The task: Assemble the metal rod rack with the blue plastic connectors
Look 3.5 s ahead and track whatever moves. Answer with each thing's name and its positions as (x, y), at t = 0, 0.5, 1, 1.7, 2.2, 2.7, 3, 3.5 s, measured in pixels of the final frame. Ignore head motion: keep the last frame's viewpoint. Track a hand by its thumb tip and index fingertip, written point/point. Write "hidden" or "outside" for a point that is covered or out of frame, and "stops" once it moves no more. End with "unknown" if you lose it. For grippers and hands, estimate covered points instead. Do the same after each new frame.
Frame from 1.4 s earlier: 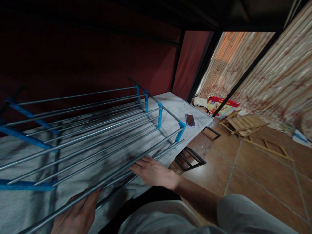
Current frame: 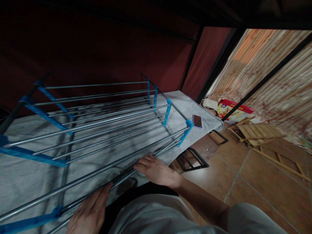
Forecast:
metal rod rack with blue connectors: (115, 133) (115, 133) (114, 133) (123, 135) (115, 136) (116, 135) (110, 137) (110, 139)
left hand: (102, 204)/(111, 188) (101, 202)/(110, 187) (100, 200)/(111, 182) outside outside/(12, 226) outside/(11, 220) outside/(17, 214) outside/(12, 216)
right hand: (142, 172)/(137, 171) (141, 172)/(136, 171) (140, 171)/(136, 169) (141, 168)/(131, 168) (137, 173)/(127, 171) (30, 227)/(11, 225) outside/(4, 233) outside/(18, 227)

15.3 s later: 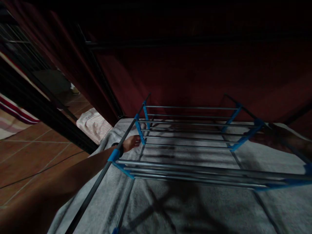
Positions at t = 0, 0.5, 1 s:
right hand: (264, 124)/(252, 128) (210, 142)/(208, 142) (186, 149)/(176, 142)

